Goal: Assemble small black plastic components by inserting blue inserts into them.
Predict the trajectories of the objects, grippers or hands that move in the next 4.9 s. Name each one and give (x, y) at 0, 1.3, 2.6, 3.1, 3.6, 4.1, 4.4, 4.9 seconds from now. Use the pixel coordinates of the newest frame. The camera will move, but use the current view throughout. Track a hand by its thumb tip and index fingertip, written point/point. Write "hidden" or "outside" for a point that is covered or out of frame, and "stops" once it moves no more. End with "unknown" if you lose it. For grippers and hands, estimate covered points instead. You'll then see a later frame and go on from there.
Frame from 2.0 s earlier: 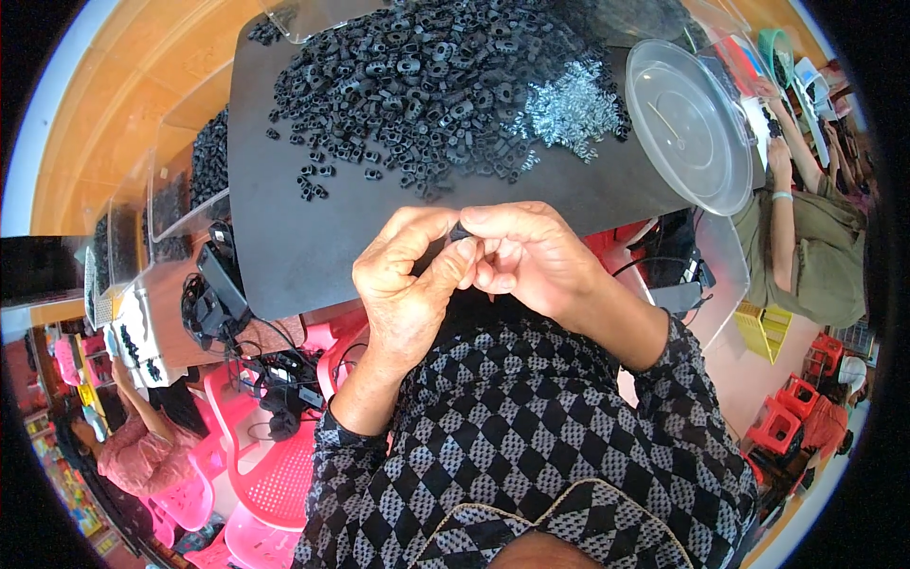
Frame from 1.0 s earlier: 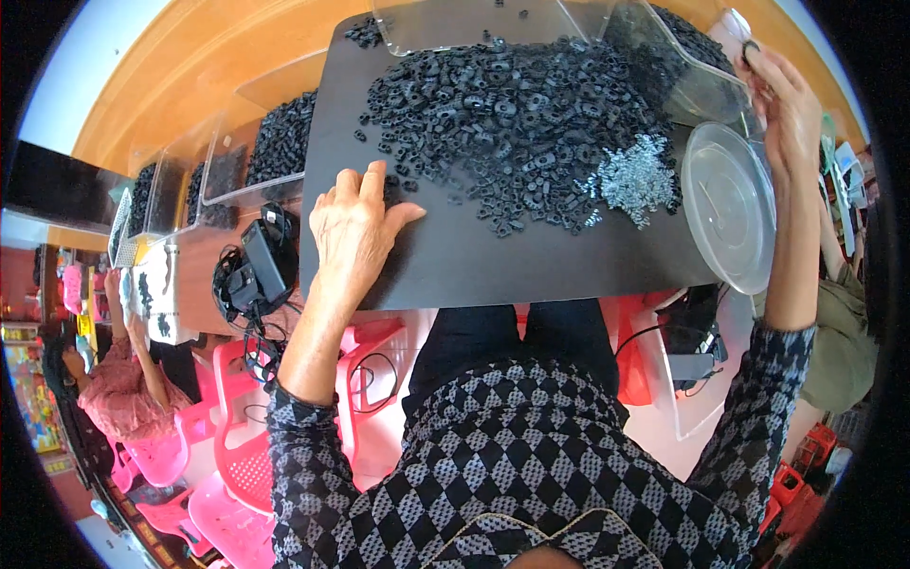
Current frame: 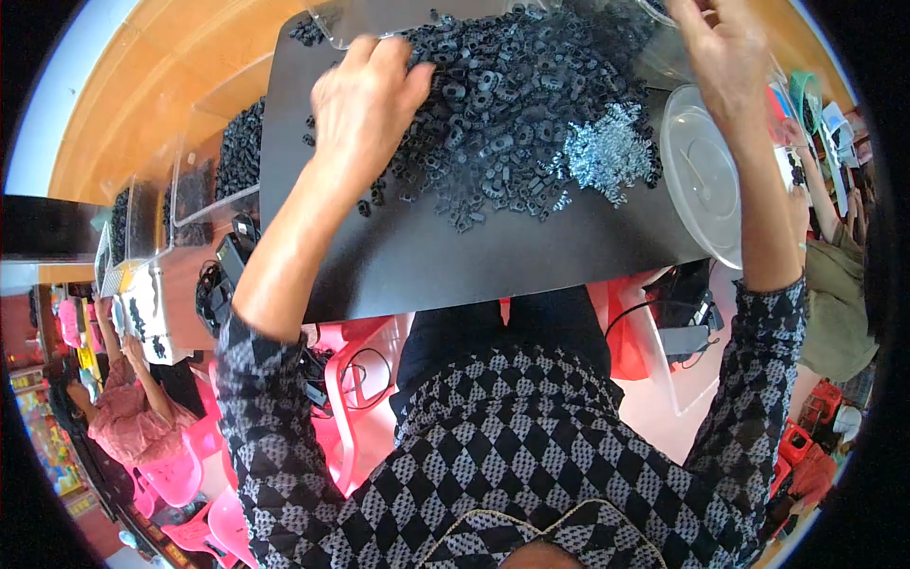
black plastic cord lock housing: hidden hidden hidden (451, 226) (502, 251) (496, 238) (496, 233) (506, 228)
left hand: (428, 72)/(408, 57) (452, 132)/(461, 100) (478, 197)/(478, 170) (458, 234)/(448, 204) (509, 263)/(506, 242) (501, 249)/(496, 224) (502, 242)/(496, 219) (511, 239)/(507, 217)
right hand: outside (530, 143)/(543, 137) (487, 196)/(502, 190) (514, 222)/(519, 210) (619, 201)/(623, 189) (616, 191)/(618, 185) (607, 177)/(610, 173) (556, 200)/(543, 201)

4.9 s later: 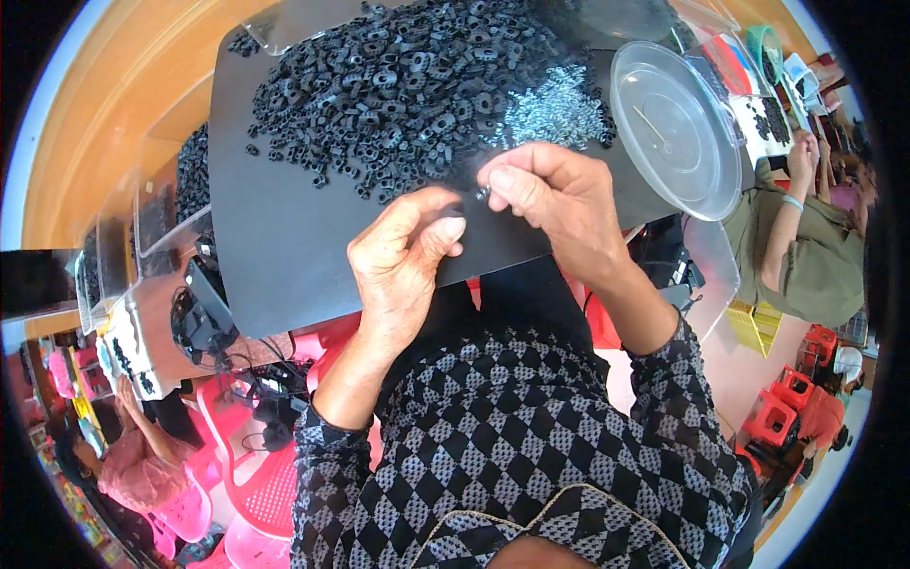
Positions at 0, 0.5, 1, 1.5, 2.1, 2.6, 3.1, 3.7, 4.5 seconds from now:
black plastic cord lock housing: (452, 212) (445, 230) (419, 252) (412, 232) (421, 212) (426, 231) (439, 234) (442, 244) (448, 260)
small silvery-blue spring insert: (482, 192) (451, 222) (423, 249) (416, 229) (426, 207) (427, 229) (443, 232) hidden hidden
left hand: (459, 222)/(452, 201) (457, 241)/(447, 222) (422, 262)/(413, 244) (417, 245)/(408, 228) (433, 226)/(419, 205) (435, 240)/(425, 212) (446, 248)/(440, 220) (450, 252)/(443, 232) (457, 265)/(449, 248)
right hand: (499, 175)/(487, 178) (462, 240)/(460, 215) (477, 207)/(476, 187) (456, 228)/(473, 221) (455, 234)/(457, 221) (474, 213)/(470, 193) (465, 230)/(457, 210) (464, 234)/(456, 220) (470, 252)/(475, 246)

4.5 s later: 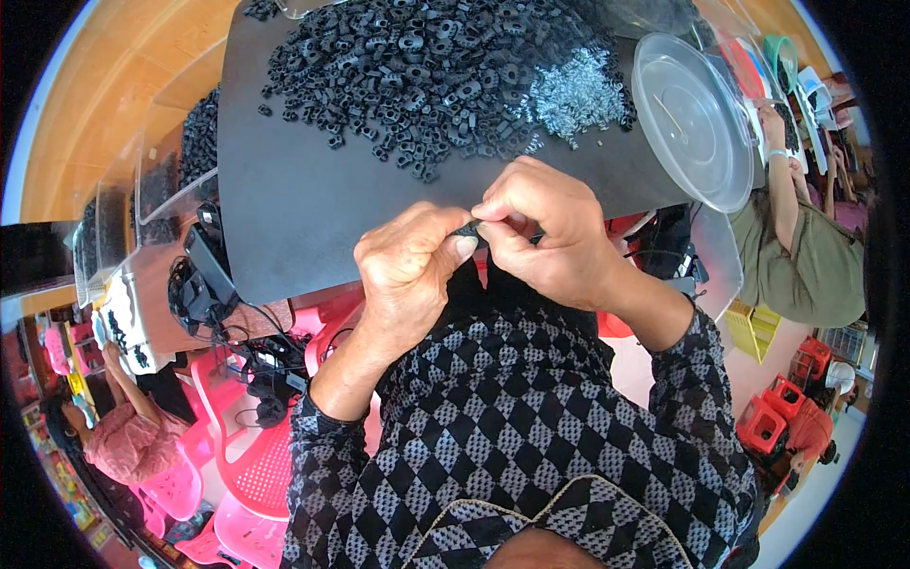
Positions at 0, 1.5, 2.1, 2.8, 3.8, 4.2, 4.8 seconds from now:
black plastic cord lock housing: (466, 229) (459, 222) (455, 211) (447, 217) (444, 218) (448, 224) (452, 228)
left hand: (474, 236)/(468, 217) (464, 232)/(459, 212) (463, 224)/(456, 201) (450, 226)/(447, 198) (456, 230)/(449, 206) (459, 233)/(452, 214) (457, 236)/(454, 221)
right hand: (489, 222)/(496, 215) (484, 209)/(481, 205) (478, 205)/(468, 189) (472, 211)/(466, 197) (467, 206)/(466, 193) (475, 216)/(481, 207) (477, 243)/(483, 229)

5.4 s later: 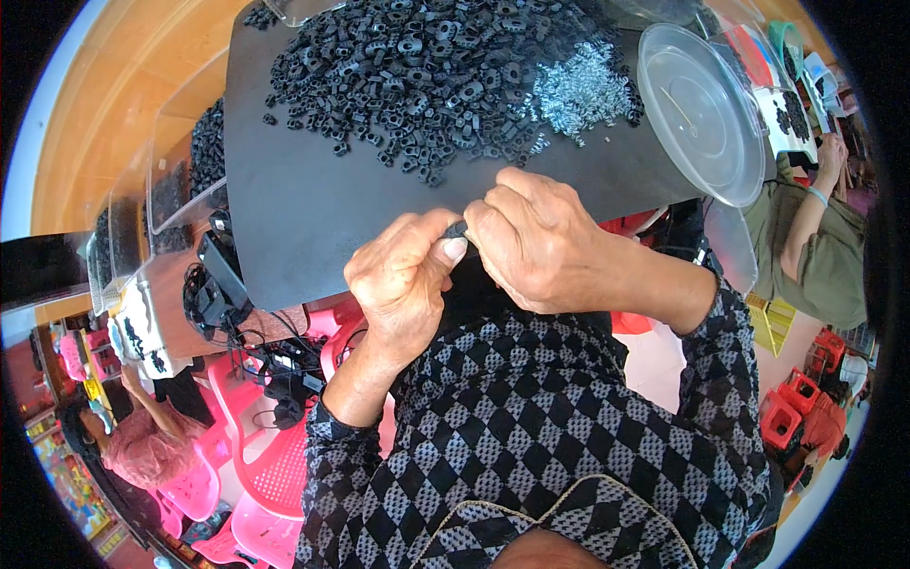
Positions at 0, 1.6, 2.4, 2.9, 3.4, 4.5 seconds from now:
black plastic cord lock housing: (455, 229) (439, 201) hidden hidden hidden hidden
left hand: (464, 236)/(457, 221) (456, 204)/(439, 180) (389, 193)/(382, 163) (266, 129)/(273, 112) (298, 111)/(299, 98) (433, 140)/(428, 109)
right hand: (490, 254)/(495, 234) (454, 166)/(449, 226) (528, 137)/(517, 154) outside outside (512, 92)/(530, 94)

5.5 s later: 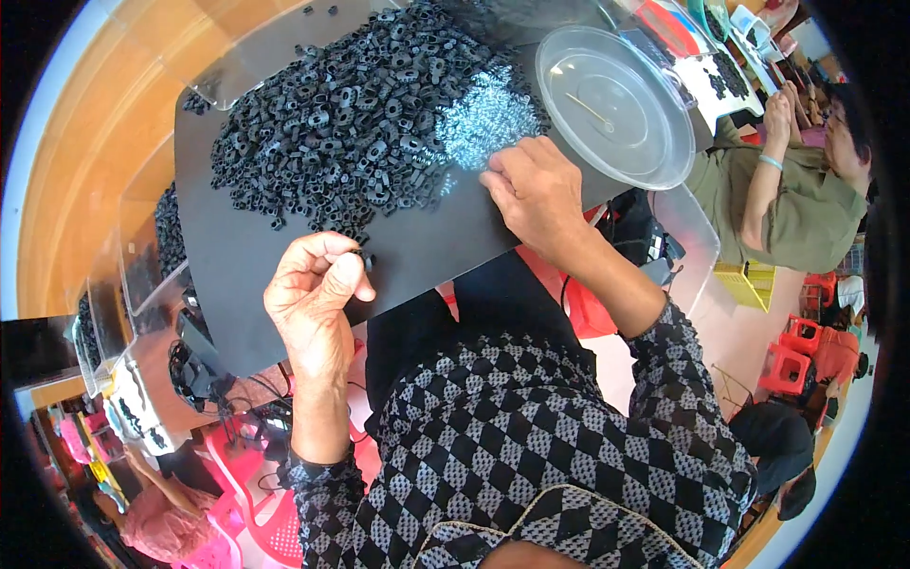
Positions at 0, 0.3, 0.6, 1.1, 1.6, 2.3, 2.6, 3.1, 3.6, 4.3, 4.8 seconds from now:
black plastic cord lock housing: (365, 260) (385, 244) (382, 234) hidden hidden hidden hidden (410, 185) (387, 202) (379, 270) (348, 277)
small silvery-blue spring insert: hidden hidden (456, 148) (413, 189) (419, 179) (427, 165) (423, 167) (415, 172) (396, 197) (365, 244) (347, 274)
left hand: (354, 256)/(346, 237) (373, 241)/(374, 226) (377, 233)/(375, 214) (393, 216)/(398, 191) (404, 209)/(405, 191) (406, 177)/(418, 178) (407, 167)/(413, 174) (403, 177)/(404, 173) (374, 199)/(385, 190) (385, 273)/(385, 251) (352, 283)/(345, 265)
right hand: (492, 174)/(500, 167) (487, 163)/(493, 156) (464, 150)/(466, 138) (422, 197)/(423, 180) (419, 193)/(421, 187) (437, 172)/(439, 158) (463, 150)/(457, 130) (433, 174)/(429, 163) (421, 193)/(417, 181) (410, 296)/(387, 249) (392, 214)/(375, 198)

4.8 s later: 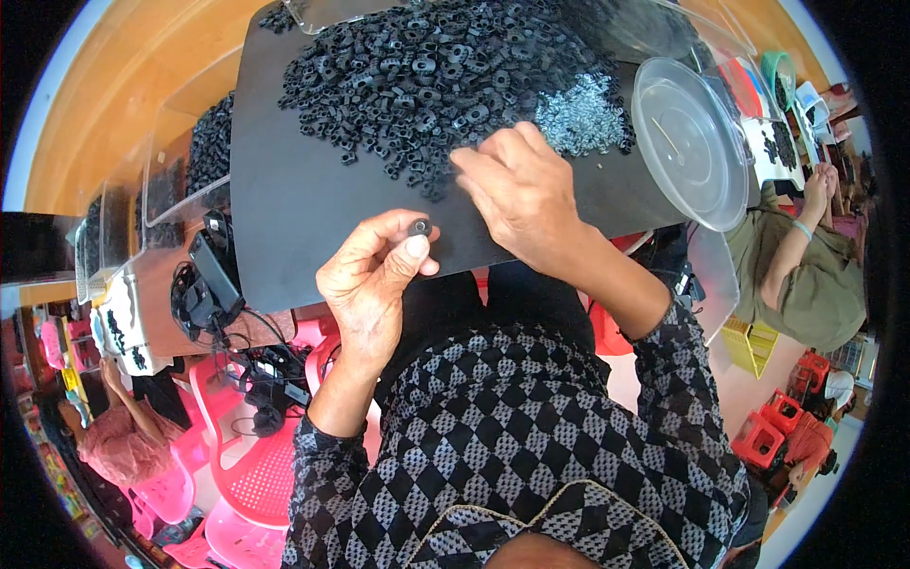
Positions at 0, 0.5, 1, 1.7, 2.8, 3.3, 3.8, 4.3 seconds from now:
black plastic cord lock housing: (419, 229) (430, 200) (447, 203) (462, 208) (471, 228) (471, 230) (472, 217) (467, 220)
small silvery-blue spring insert: (419, 226) (432, 199) (449, 200) hidden hidden hidden hidden hidden
small black plastic plunger: hidden (449, 181) (463, 183) (469, 196) (483, 218) (481, 223) (481, 209) hidden
left hand: (423, 236)/(419, 216) (436, 208)/(433, 189) (453, 211)/(447, 191) (469, 218)/(461, 196) (475, 236)/(472, 216) (469, 236)/(469, 223) (475, 230)/(467, 209) (477, 225)/(464, 204)
right hand: (474, 180)/(465, 158) (470, 185)/(468, 171) (480, 186)/(473, 169) (482, 198)/(476, 183) (492, 219)/(483, 201) (490, 234)/(492, 218) (496, 226)/(493, 194) (484, 190)/(472, 238)

